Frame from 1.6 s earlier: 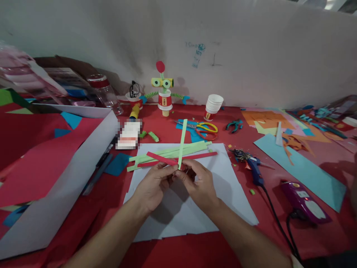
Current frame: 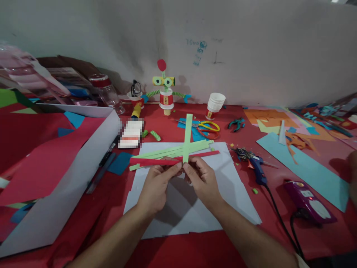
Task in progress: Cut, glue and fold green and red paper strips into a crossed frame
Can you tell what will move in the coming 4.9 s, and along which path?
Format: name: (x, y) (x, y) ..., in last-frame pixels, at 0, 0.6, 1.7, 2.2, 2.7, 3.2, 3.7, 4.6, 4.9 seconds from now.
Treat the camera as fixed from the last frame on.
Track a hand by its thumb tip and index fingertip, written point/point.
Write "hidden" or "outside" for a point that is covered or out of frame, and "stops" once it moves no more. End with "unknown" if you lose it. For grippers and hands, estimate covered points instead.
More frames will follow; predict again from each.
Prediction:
joined red and green paper strips: (185, 159) (184, 160) (184, 162) (181, 166) (181, 164) (185, 162) (186, 161) (187, 162) (185, 165)
right hand: (186, 165)/(183, 165) (186, 163)/(185, 166) (186, 164)/(185, 165) (183, 170)/(183, 168) (186, 165)/(185, 166) (184, 167)/(188, 163) (187, 164)/(189, 164) (186, 163)/(191, 165) (183, 165)/(189, 166)

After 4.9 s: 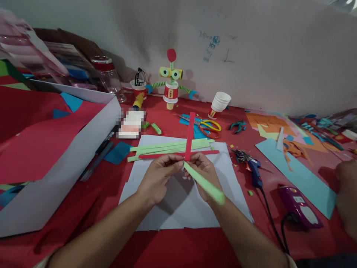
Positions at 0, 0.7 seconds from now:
right hand: (185, 161)/(190, 163) (184, 164)/(180, 167)

